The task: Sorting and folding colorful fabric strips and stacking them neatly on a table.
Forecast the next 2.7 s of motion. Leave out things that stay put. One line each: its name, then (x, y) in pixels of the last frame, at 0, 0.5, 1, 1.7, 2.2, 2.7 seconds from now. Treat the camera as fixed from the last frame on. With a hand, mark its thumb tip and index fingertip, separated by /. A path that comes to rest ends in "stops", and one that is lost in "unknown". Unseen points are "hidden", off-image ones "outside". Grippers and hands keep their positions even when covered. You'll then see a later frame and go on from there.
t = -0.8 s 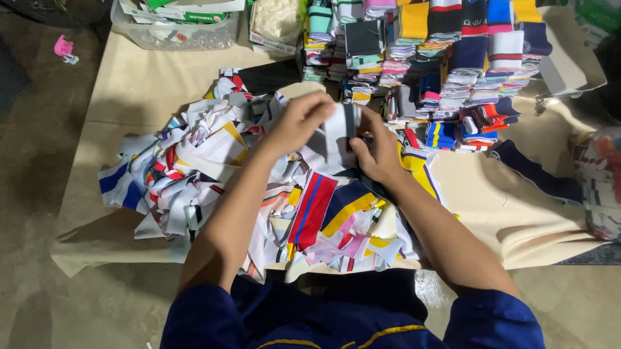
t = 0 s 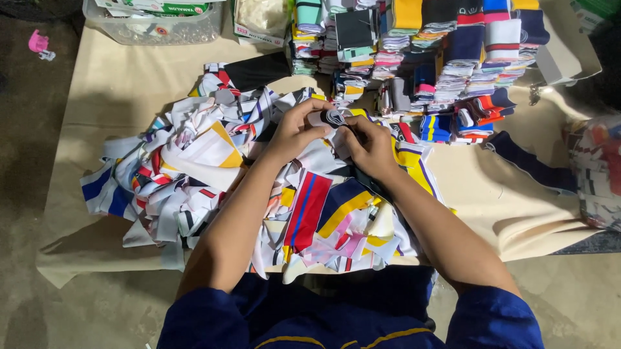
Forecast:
white fabric strip with black stripe: (331, 122) (340, 127) (337, 129) (334, 115) (344, 124) (342, 119)
left hand: (330, 127)/(332, 107) (334, 128)/(342, 114) (338, 140)/(346, 117) (325, 120)/(321, 98) (335, 124)/(338, 105) (333, 123)/(334, 128)
right hand: (343, 129)/(340, 127) (352, 132)/(350, 125) (354, 128)/(349, 122) (351, 125)/(359, 117) (348, 125)/(348, 118) (346, 130)/(345, 127)

